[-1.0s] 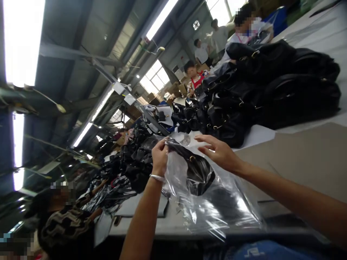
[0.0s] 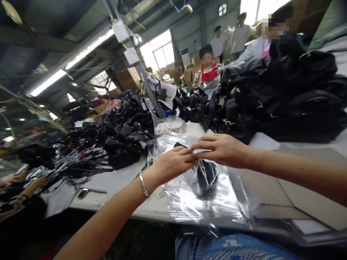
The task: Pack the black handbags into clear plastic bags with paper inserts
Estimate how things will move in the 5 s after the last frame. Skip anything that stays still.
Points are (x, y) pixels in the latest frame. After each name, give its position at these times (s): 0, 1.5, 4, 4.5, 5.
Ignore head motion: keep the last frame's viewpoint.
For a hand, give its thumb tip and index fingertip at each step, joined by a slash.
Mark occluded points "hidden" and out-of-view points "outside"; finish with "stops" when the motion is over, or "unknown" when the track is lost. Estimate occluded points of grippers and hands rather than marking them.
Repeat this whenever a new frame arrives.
black handbag with gold fittings: (202, 172) (203, 170) (216, 150) (225, 166) (223, 164)
clear plastic bag: (192, 170) (208, 165) (212, 153) (218, 164) (230, 162)
right hand: (202, 154)/(196, 159) (214, 152)/(206, 156) (190, 168)/(181, 163) (215, 161)/(205, 154) (224, 158)/(216, 150)

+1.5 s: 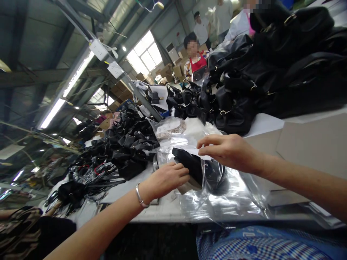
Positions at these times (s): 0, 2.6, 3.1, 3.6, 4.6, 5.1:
black handbag with gold fittings: (201, 170) (211, 146) (223, 160) (222, 158) (227, 155) (197, 160)
clear plastic bag: (203, 165) (206, 151) (214, 160) (224, 158) (216, 158) (214, 164)
right hand: (207, 150)/(200, 155) (186, 171)/(176, 168) (208, 159)/(197, 155) (217, 155)/(206, 148) (212, 167)/(200, 162) (206, 205)/(188, 198)

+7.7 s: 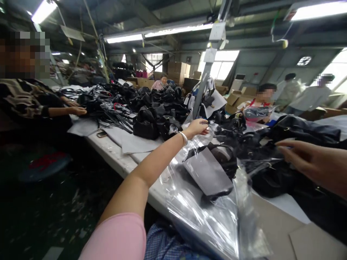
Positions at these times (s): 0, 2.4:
black handbag with gold fittings: (217, 168) (194, 169)
clear plastic bag: (228, 162) (206, 154)
white and brown paper insert: (207, 172) (200, 162)
left hand: (209, 126)/(210, 123) (191, 162)/(186, 154)
right hand: (277, 151)/(278, 145) (208, 154)/(197, 158)

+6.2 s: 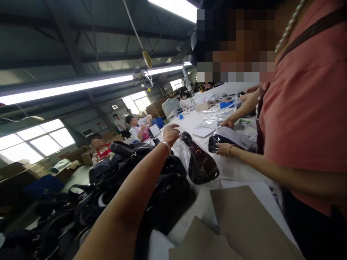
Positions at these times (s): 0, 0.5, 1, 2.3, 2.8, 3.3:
black handbag with loop handles: (173, 201) (173, 201) (173, 201) (178, 181) outside hidden
left hand: (181, 129)/(180, 127) (182, 132)/(180, 130) (163, 151)/(167, 147) unknown

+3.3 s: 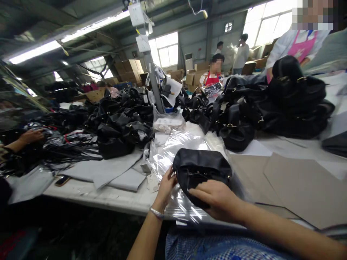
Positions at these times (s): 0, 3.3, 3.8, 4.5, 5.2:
black handbag with loop handles: (202, 172) (200, 167) (200, 167) (200, 174) (191, 186)
white and brown paper insert sheet: hidden hidden (324, 230) (262, 149) (203, 177)
right hand: (202, 201)/(189, 193) outside outside (313, 146)/(307, 143) (212, 170)/(204, 160)

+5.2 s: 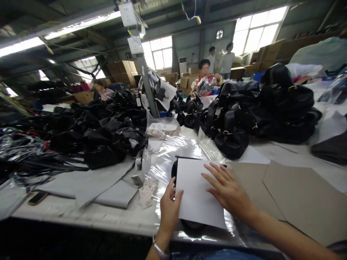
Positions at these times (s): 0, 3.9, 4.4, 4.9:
black handbag with loop handles: (187, 199) (193, 190) (202, 175) (202, 187)
white and brown paper insert sheet: (200, 192) hidden hidden (196, 217)
right hand: (209, 184)/(201, 172) (181, 169)/(184, 155) (190, 158)/(194, 153) (188, 171)/(191, 161)

